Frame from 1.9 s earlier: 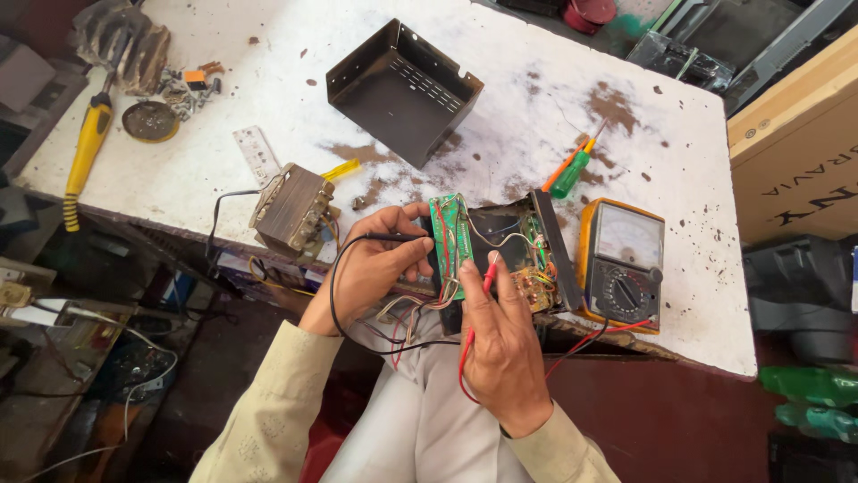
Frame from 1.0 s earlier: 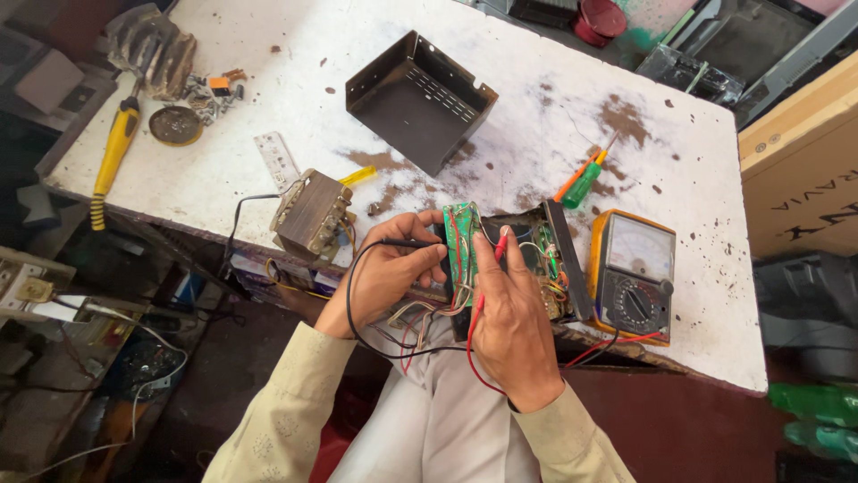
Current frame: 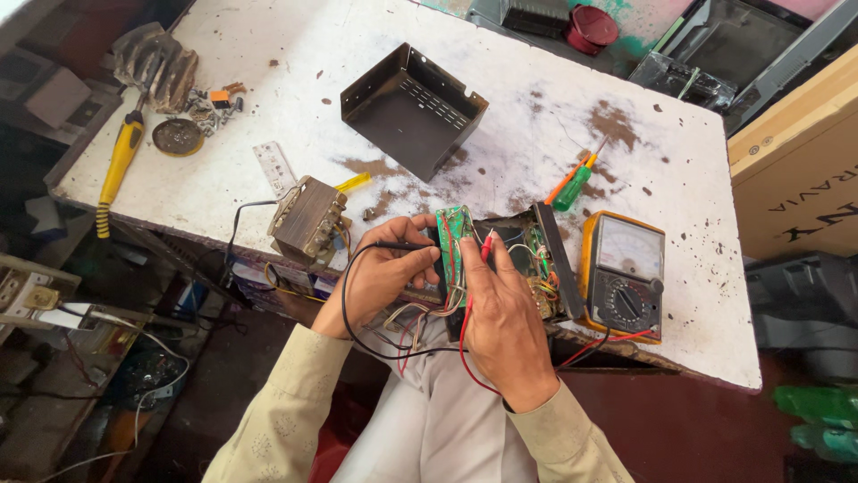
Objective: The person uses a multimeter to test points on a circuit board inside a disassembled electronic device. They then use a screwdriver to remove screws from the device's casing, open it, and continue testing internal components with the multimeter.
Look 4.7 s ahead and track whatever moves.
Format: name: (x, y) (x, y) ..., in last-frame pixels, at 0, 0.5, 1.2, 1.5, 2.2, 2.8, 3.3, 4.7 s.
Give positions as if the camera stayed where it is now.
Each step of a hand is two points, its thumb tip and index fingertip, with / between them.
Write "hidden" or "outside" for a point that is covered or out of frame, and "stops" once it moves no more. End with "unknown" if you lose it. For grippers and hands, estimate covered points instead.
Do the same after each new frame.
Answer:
black car stereo unit: (523, 258) (482, 232) (484, 284) (414, 299) (417, 293) (373, 316) (373, 316) (423, 267)
red test probe: (485, 252) (439, 224) (442, 286) (444, 367) (510, 382) hidden hidden hidden
black test probe: (405, 247) (359, 220) (353, 272) (295, 280) (334, 280) hidden hidden hidden
left hand: (434, 252)/(431, 248) (394, 230)/(390, 227) (387, 279)/(383, 274) (330, 289)/(329, 284) (357, 284)/(354, 282) (356, 381)/(359, 371) (390, 385)/(392, 379) (389, 324)/(387, 312)
right hand: (473, 289)/(470, 236) (433, 266)/(429, 213) (428, 322)/(428, 271) (428, 355)/(446, 307) (500, 381)/(508, 378) (490, 405)/(495, 382) (408, 296)/(443, 270) (433, 297)/(448, 275)

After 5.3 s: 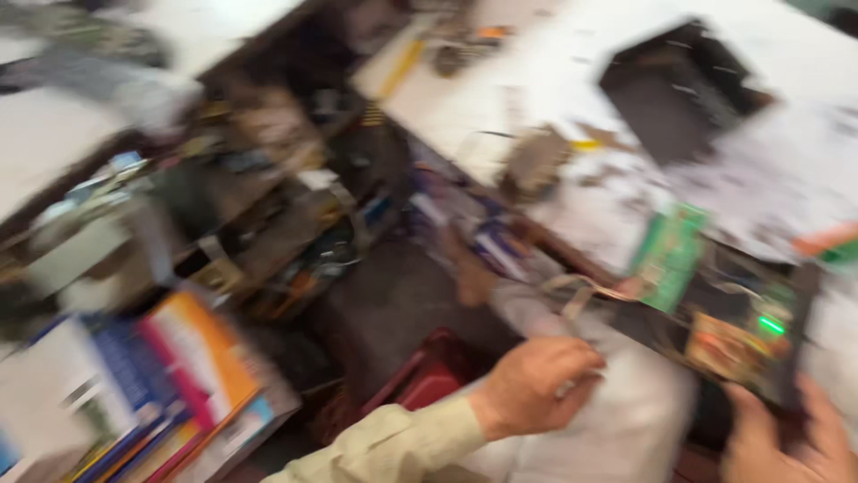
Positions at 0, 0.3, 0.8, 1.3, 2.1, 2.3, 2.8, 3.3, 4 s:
black car stereo unit: (724, 309) outside stops
thin yellow and dark transformer wires: (547, 233) (547, 233) (547, 233) (547, 233) (682, 303) (754, 272) (835, 248) (805, 216) (627, 151)
left hand: (595, 383)/(600, 365) (462, 301)/(457, 302) (502, 340)/(500, 337) (516, 361)/(525, 334) (619, 296)/(622, 285) (651, 286)/(653, 260) (679, 276)/(693, 267) (652, 271)/(664, 267) outside
right hand: (730, 363)/(782, 347) (655, 355)/(684, 335) (797, 482)/(835, 478) outside/(647, 482) (720, 413)/(725, 398) (722, 302)/(718, 273) (729, 244)/(718, 245) (716, 205)/(712, 204) outside/(857, 251)

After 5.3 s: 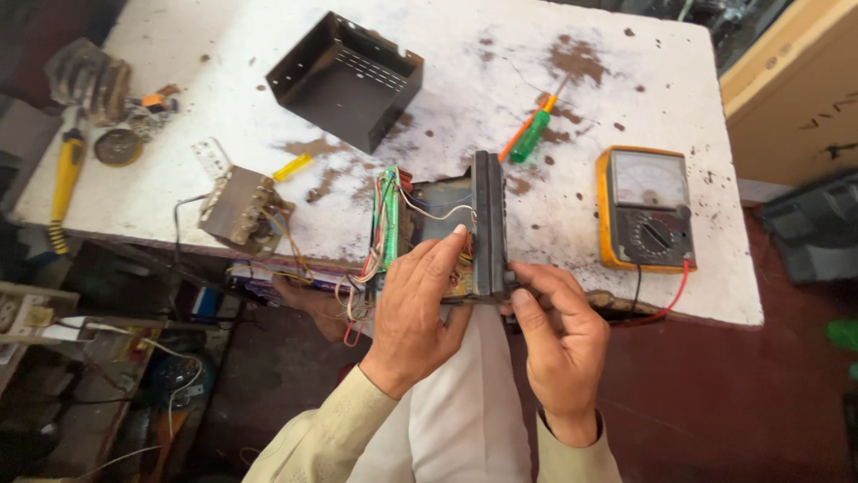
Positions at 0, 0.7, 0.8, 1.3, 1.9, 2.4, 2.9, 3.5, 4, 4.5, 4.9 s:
black car stereo unit: (449, 228) (368, 205) (366, 199) (407, 211) (444, 225) (455, 231) (449, 232) (439, 209) (491, 236) (490, 196) (501, 204)
left hand: (464, 302)/(458, 230) (324, 288)/(276, 207) (323, 272)/(290, 206) (350, 306)/(307, 216) (391, 332)/(356, 242) (407, 353)/(377, 258) (449, 323)/(415, 238) (447, 266)/(406, 197) (515, 312)/(505, 258) (518, 281)/(579, 278) (527, 278)/(555, 255)
right hand: (520, 296)/(516, 268) (413, 318)/(415, 287) (414, 315)/(411, 290) (434, 319)/(431, 297) (459, 332)/(455, 310) (483, 337)/(481, 313) (581, 189)/(576, 171) (580, 177)/(565, 148) (595, 199)/(547, 197) (565, 246)/(573, 188) (564, 248)/(580, 192)

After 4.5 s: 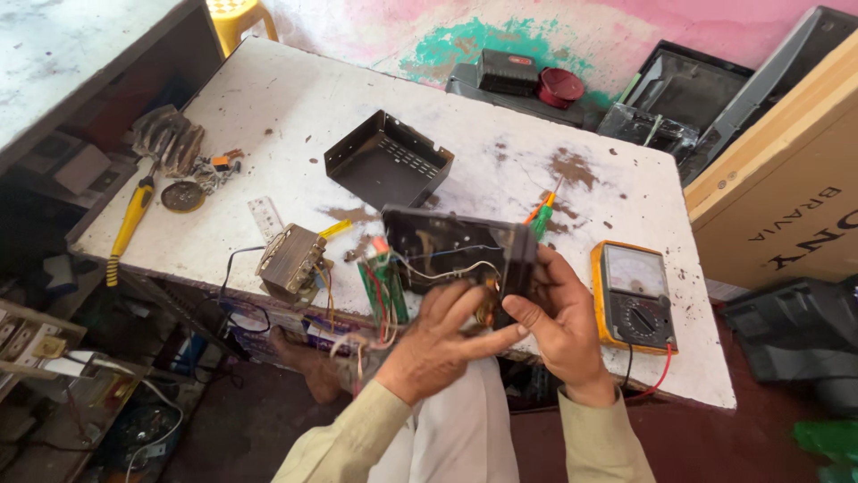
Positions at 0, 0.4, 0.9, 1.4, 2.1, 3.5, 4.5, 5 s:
black car stereo unit: (459, 262) (477, 265) (499, 256) (509, 252) (515, 245) (520, 236) (520, 234) (523, 229)
green-handled screwdriver: (543, 216) (543, 216) (543, 216) (570, 216) (665, 178) (641, 165) (630, 155) (637, 150)
left hand: (469, 334)/(522, 331) (476, 331)/(502, 308) (519, 279)/(518, 223) (538, 286)/(538, 225) (561, 280)/(560, 230) (564, 268)/(557, 224) (563, 263)/(556, 222) (563, 258)/(556, 218)
right hand: (509, 299)/(519, 248) (513, 304)/(529, 255) (566, 254)/(547, 233) (569, 221)/(577, 197) (689, 162)/(717, 131) (650, 158)/(677, 116) (631, 146)/(652, 105) (653, 125)/(657, 105)

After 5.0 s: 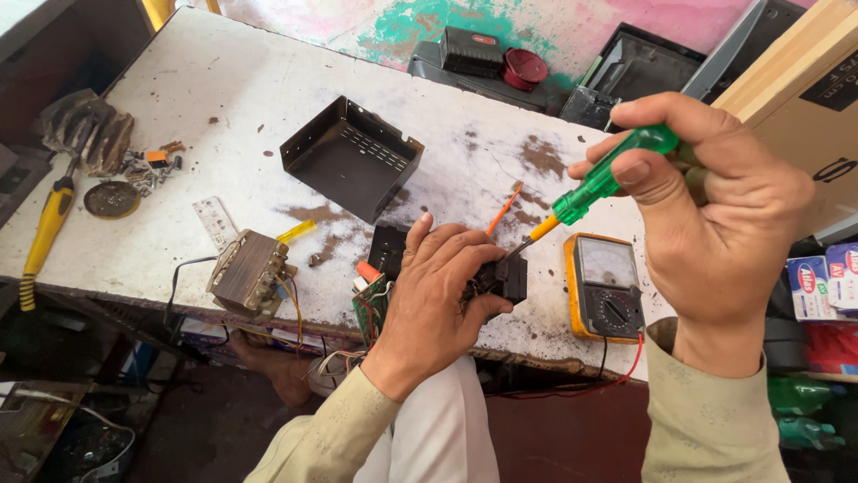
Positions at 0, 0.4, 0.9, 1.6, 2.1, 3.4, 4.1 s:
black car stereo unit: (453, 271) (453, 268) (446, 260) (444, 268) (429, 283) stops
green-handled screwdriver: (597, 185) (601, 188) (584, 187) (630, 296) (390, 442) (457, 452) (560, 368)
left hand: (507, 305)/(495, 254) (507, 302)/(497, 251) (498, 295)/(489, 245) (498, 302)/(487, 234) (284, 394)/(321, 379) (427, 475)/(425, 433) (516, 411)/(508, 354)
right hand: (619, 152)/(624, 119) (632, 156)/(628, 122) (607, 156)/(602, 123) (665, 317)/(703, 322) (406, 455)/(413, 429) (482, 476)/(473, 450) (557, 382)/(608, 314)

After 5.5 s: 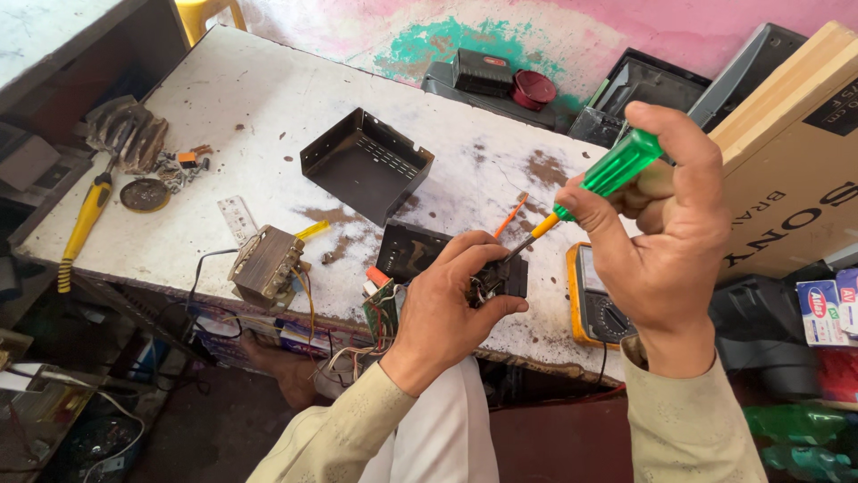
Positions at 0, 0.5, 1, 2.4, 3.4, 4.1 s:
green-handled screwdriver: (593, 185) (588, 196) (577, 213) (587, 203) (593, 187) (584, 197)
right hand: (568, 185)/(637, 121) (601, 175)/(612, 142) (623, 139)/(610, 143) (605, 185)/(605, 142) (633, 180)/(625, 130) (599, 188)/(604, 131)

